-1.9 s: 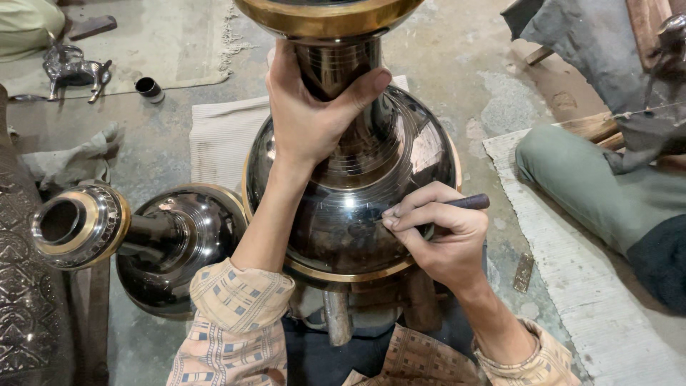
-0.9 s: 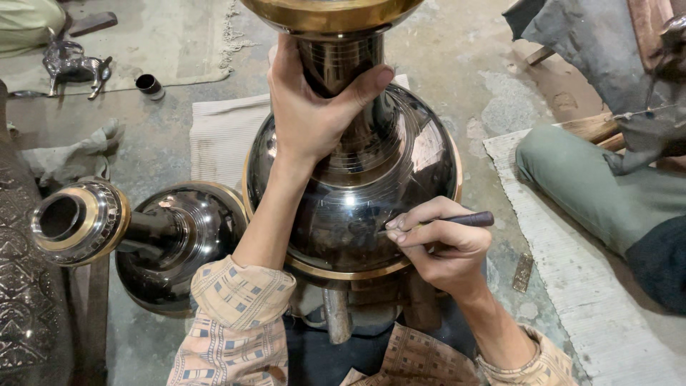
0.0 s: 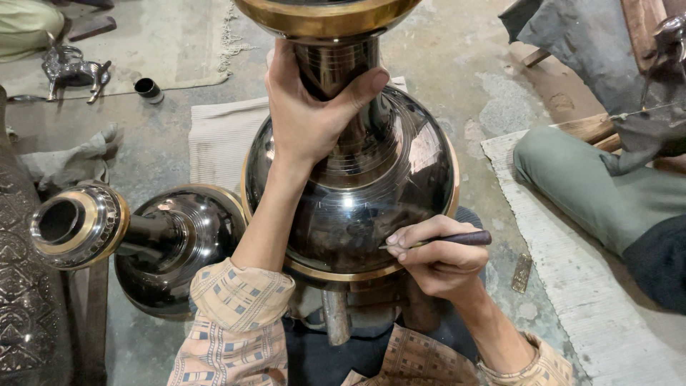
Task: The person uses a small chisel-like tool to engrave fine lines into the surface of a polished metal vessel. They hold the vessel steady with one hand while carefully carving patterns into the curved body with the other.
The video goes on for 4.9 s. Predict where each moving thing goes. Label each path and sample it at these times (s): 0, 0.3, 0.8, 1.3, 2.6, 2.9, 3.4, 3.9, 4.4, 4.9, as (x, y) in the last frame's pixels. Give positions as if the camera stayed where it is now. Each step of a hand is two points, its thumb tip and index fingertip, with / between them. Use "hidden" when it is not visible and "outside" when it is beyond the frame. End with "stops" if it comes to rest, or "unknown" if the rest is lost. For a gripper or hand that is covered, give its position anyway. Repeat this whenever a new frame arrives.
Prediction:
small dark-handled engraving chisel: (437, 242) (438, 245) (438, 252) (439, 257) (453, 257) (448, 250) (445, 201) (436, 197) stops
left hand: (383, 85)/(339, 32) (382, 86)/(340, 30) (383, 84)/(342, 33) (383, 84)/(342, 33) (393, 74)/(359, 39) (384, 71)/(370, 41) (395, 81)/(344, 27) (389, 90)/(339, 34) (388, 87)/(336, 31) (385, 87)/(331, 33)
right hand: (393, 248)/(402, 256) (394, 250)/(403, 258) (396, 256)/(405, 266) (397, 261)/(407, 272) (414, 268)/(427, 274) (409, 260)/(422, 266) (402, 212)/(411, 215) (388, 206)/(397, 208) stops

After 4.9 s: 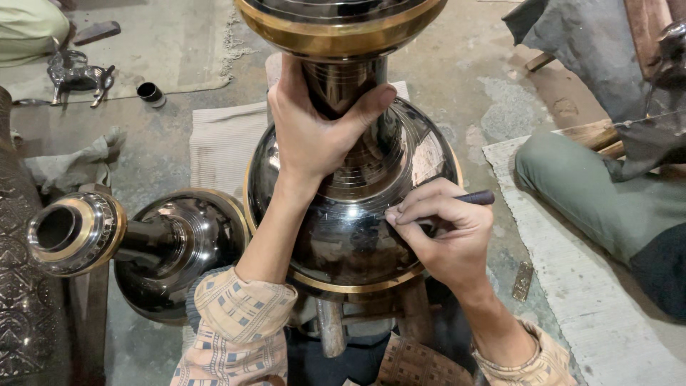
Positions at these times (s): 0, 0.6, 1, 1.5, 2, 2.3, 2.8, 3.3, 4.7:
small dark-handled engraving chisel: (441, 207) (441, 208) (441, 209) (442, 210) (441, 215) (441, 218) (445, 228) (445, 238) (448, 252)
left hand: (393, 98)/(339, 42) (394, 99)/(343, 45) (392, 98)/(342, 42) (393, 97)/(342, 45) (392, 97)/(340, 43) (392, 96)/(342, 44) (393, 97)/(344, 47) (389, 98)/(340, 47) (389, 96)/(366, 49)
right hand: (391, 215)/(401, 219) (393, 218)/(400, 221) (393, 218)/(401, 220) (395, 220)/(401, 224) (396, 225)/(403, 231) (397, 228)/(405, 234) (400, 236)/(408, 244) (402, 247)/(410, 255) (407, 260)/(417, 270)

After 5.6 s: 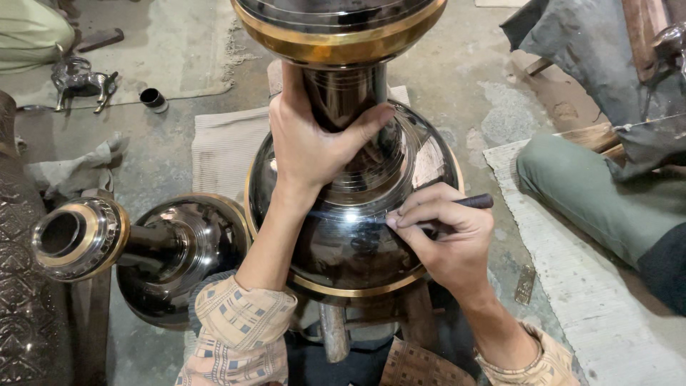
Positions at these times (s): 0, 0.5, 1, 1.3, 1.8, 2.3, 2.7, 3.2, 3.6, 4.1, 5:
small dark-handled engraving chisel: (438, 210) (440, 211) (438, 215) (439, 217) (438, 217) (438, 222) (438, 228) (440, 242) (440, 251) (440, 261) (444, 252)
left hand: (390, 113)/(335, 55) (392, 108)/(332, 53) (389, 111)/(331, 50) (387, 108)/(330, 51) (378, 140)/(307, 69) (376, 139)/(306, 68) (373, 138)/(304, 68) (373, 137)/(305, 68) (371, 137)/(303, 68) (371, 137)/(306, 68) (383, 128)/(347, 57)
right hand: (392, 219)/(400, 220) (393, 219)/(401, 221) (394, 222)/(401, 227) (394, 226)/(400, 231) (394, 224)/(400, 229) (395, 226)/(401, 231) (395, 233)/(403, 242) (397, 246)/(406, 257) (399, 253)/(407, 264) (399, 263)/(407, 273) (405, 259)/(415, 267)

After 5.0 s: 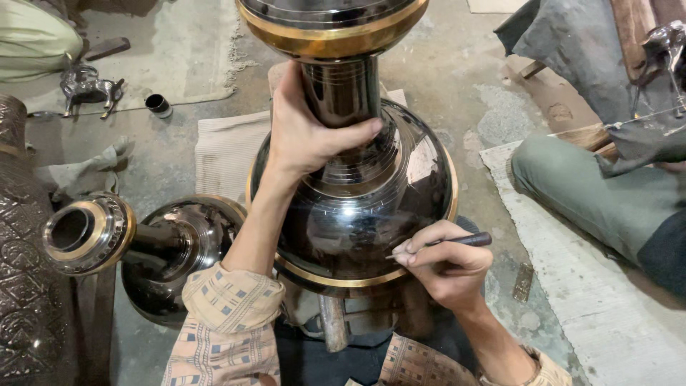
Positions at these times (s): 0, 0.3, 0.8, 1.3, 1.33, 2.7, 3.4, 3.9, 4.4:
small dark-handled engraving chisel: (441, 247) (441, 216) (421, 202) (421, 205) (421, 205) (423, 215) (424, 220) (424, 232) (424, 243)
left hand: (377, 125)/(342, 56) (389, 119)/(318, 60) (368, 141)/(338, 80) (368, 139)/(337, 76) stops
right hand: (402, 254)/(411, 261) (404, 226)/(413, 228) (375, 212)/(384, 214) (377, 214)/(383, 218) (377, 214)/(383, 217) (379, 222)/(384, 226) (382, 226)/(385, 232) (383, 237)/(388, 246) (380, 247)/(389, 256)

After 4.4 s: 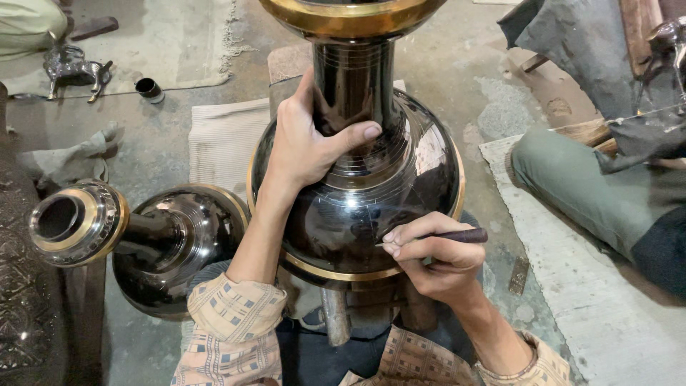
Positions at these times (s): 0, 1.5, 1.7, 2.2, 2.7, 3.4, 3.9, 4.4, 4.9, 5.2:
small dark-handled engraving chisel: (433, 239) (436, 252) (440, 244) (442, 204) (480, 193) (450, 212) (439, 206) stops
left hand: (378, 128)/(346, 68) (385, 122)/(357, 48) (398, 111)/(364, 45) (394, 122)/(345, 56) (384, 128)/(353, 67) (383, 131)/(349, 70) (384, 130)/(352, 68) (386, 132)/(352, 75) stops
right hand: (388, 242)/(398, 252) (394, 262)/(403, 268) (400, 250)/(410, 258) (396, 213)/(405, 214) (447, 196)/(461, 196) (404, 216)/(414, 221) (393, 212)/(401, 212) stops

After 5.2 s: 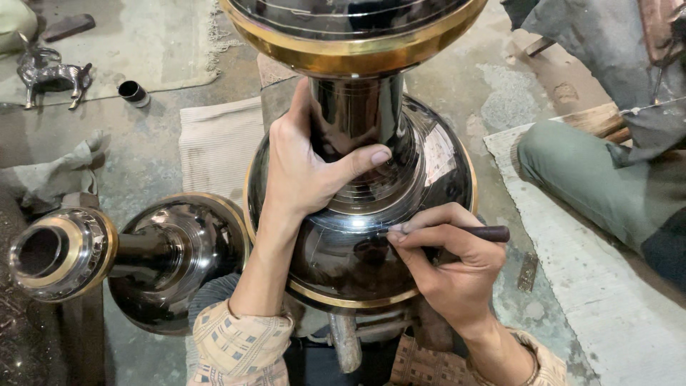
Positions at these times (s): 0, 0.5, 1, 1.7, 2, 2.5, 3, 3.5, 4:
small dark-handled engraving chisel: (445, 234) (445, 240) (446, 248) (446, 259) (446, 266) (447, 276) (447, 280) (446, 291) (444, 296)
left hand: (386, 151)/(345, 88) (385, 151)/(346, 83) (384, 150)/(345, 77) stops
right hand: (395, 236)/(402, 238) (394, 241)/(401, 243) (393, 251)/(401, 256) (394, 259)/(404, 267) (396, 266)/(408, 276) (396, 276)/(408, 288) (397, 277)/(410, 294) (397, 291)/(409, 302) (398, 294)/(409, 305)

